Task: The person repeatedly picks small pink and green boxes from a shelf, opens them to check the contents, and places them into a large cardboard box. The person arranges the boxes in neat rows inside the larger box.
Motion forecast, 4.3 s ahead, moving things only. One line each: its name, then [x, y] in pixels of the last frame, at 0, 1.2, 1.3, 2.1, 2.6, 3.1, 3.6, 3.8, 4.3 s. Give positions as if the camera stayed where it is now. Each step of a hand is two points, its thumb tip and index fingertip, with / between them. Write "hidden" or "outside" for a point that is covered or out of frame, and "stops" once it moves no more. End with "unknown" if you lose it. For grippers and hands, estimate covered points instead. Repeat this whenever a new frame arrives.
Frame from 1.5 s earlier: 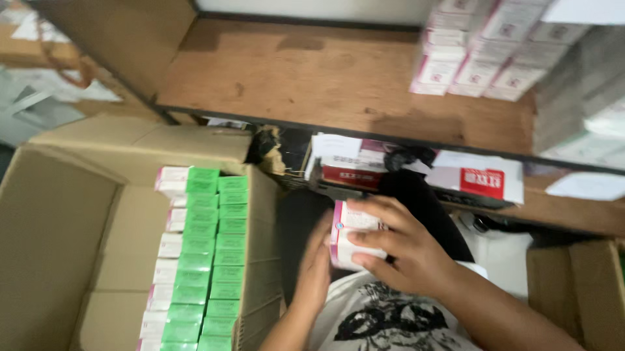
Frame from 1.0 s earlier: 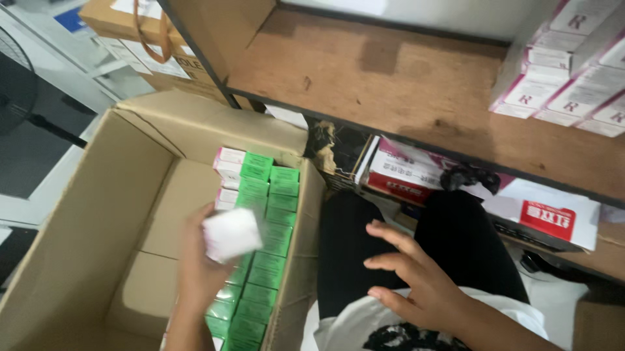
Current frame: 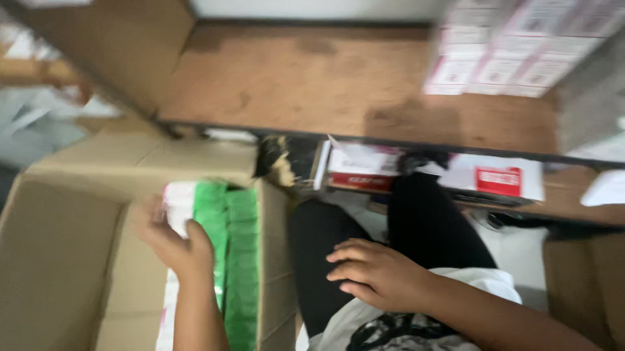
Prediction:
small pink and white medicine box: [535, 17] outside outside [482, 111] [401, 270] [402, 268] [408, 269] [405, 270] [378, 255]
left hand: [190, 223]/[159, 201] [406, 302]/[411, 281] [409, 303]/[414, 282] [381, 263]/[330, 217] [383, 283]/[373, 243] [385, 287]/[382, 247] [397, 288]/[374, 242] [399, 288]/[372, 243] [383, 271]/[350, 237]
right hand: [345, 290]/[333, 279] outside outside [458, 158]/[465, 119] [436, 276]/[415, 248] [433, 276]/[422, 234] [469, 245]/[449, 215] [469, 244]/[455, 217] [438, 266]/[419, 248]

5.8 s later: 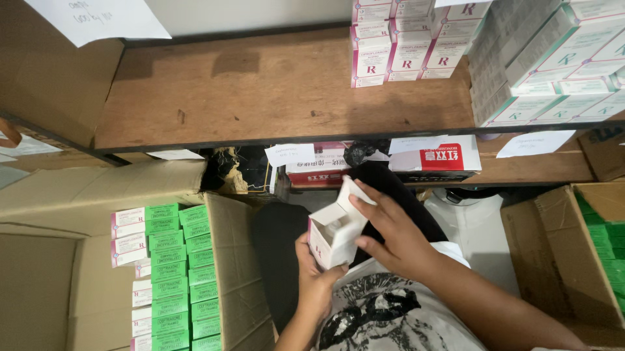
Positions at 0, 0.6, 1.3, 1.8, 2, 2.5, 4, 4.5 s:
small pink and white medicine box: [334, 236] [330, 239] [323, 238] [283, 232] [232, 261] [93, 294] [127, 271] [127, 271]
small pink and white medicine box: [370, 62] [370, 62] [370, 62] [370, 62] [370, 62] [370, 62] [357, 81] [337, 240]
left hand: [344, 267]/[318, 230] [343, 262]/[314, 230] [339, 254]/[296, 235] [307, 252]/[250, 239] [257, 269]/[204, 270] [128, 287]/[75, 298] [354, 251]/[308, 214] [337, 253]/[318, 222]
right hand: [356, 240]/[353, 195] [358, 232]/[377, 193] [345, 240]/[331, 222] [291, 250]/[282, 232] [255, 296]/[233, 289] [264, 311]/[247, 307] [373, 112]/[373, 70] [356, 246]/[334, 213]

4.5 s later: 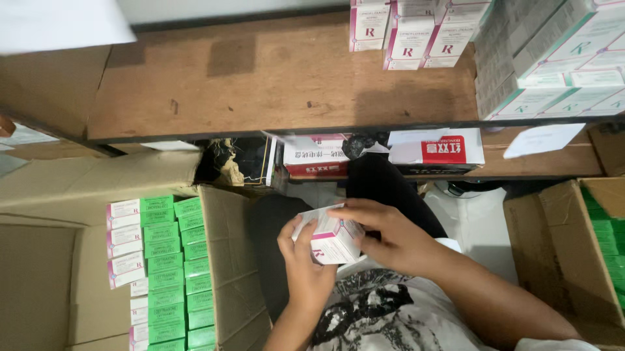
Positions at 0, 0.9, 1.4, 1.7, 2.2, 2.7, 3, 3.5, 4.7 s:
small pink and white medicine box: [332, 237] [336, 237] [320, 235] [302, 230] [143, 277] [113, 291] [139, 279] [131, 290] [131, 290]
small pink and white medicine box: outside outside outside outside hidden hidden hidden hidden [332, 220]
left hand: [332, 249]/[313, 218] [352, 250]/[314, 220] [341, 243]/[304, 220] [321, 239]/[288, 226] [189, 261]/[112, 283] [132, 282]/[106, 304] [158, 278]/[133, 289] [313, 247]/[312, 235] [344, 246]/[308, 204]
right hand: [350, 245]/[328, 211] [376, 210]/[355, 183] [333, 244]/[319, 212] [305, 265]/[288, 227] [276, 310]/[251, 300] [283, 302]/[267, 293] [289, 305]/[270, 296] [324, 215]/[318, 205] [348, 239]/[338, 201]

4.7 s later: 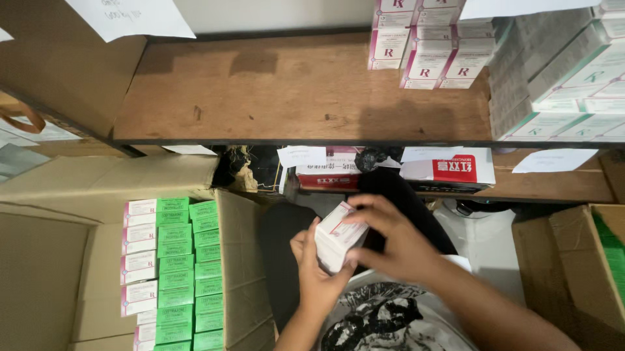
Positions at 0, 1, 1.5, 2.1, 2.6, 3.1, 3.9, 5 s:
small pink and white medicine box: [339, 237] [333, 248] [326, 248] [308, 252] [303, 246] [315, 249] [277, 255] hidden
left hand: [349, 262]/[316, 219] [343, 258]/[314, 230] [339, 255]/[310, 233] [326, 250]/[286, 243] [322, 248]/[284, 240] [344, 258]/[304, 252] [292, 272]/[276, 253] unknown
right hand: [354, 256]/[346, 219] [349, 275]/[348, 233] [348, 274]/[344, 230] [343, 279]/[353, 272] [341, 297]/[341, 282] [344, 269]/[340, 252] [351, 225]/[336, 219] [357, 238]/[352, 226]

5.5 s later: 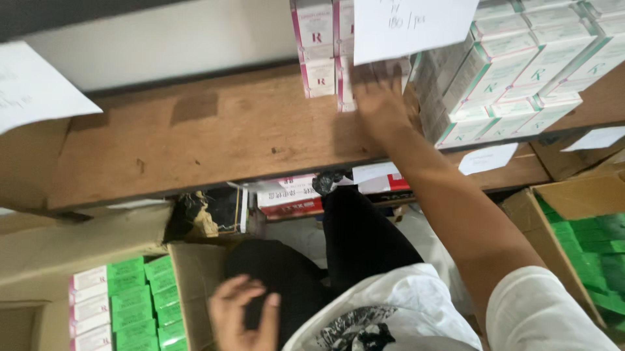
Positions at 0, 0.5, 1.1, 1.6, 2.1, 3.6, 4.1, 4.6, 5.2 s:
small pink and white medicine box: [350, 86] [346, 122] [302, 280] [302, 280] [314, 282] outside outside hidden hidden
left hand: [272, 297]/[260, 292] [333, 288]/[299, 262] [314, 287]/[281, 263] [313, 288]/[289, 265] [324, 290]/[290, 264] outside outside [223, 316]/[192, 304] [330, 288]/[324, 278]
right hand: [366, 100]/[350, 65] [340, 147]/[353, 105] [317, 292]/[294, 257] [327, 282]/[307, 242] [350, 258]/[313, 230] [288, 313]/[265, 288] [295, 327]/[271, 308] [362, 190]/[370, 163] [378, 91]/[385, 59]

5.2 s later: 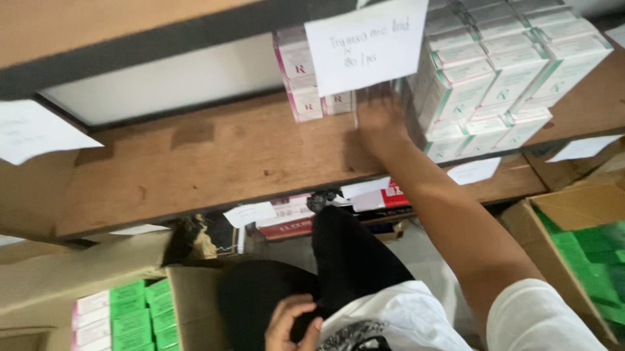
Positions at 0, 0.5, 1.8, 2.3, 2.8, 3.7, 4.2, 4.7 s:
small pink and white medicine box: [376, 102] [334, 159] [304, 296] [291, 297] [292, 297] outside outside outside
left hand: [317, 315]/[311, 304] [324, 310]/[267, 278] [308, 311]/[275, 282] [301, 306]/[265, 284] [296, 316]/[253, 283] outside outside outside
right hand: [359, 122]/[364, 94] [335, 183]/[344, 138] [325, 266]/[310, 254] [290, 304]/[273, 277] [276, 314]/[257, 283] outside/[253, 335] outside [280, 350]/[256, 340]

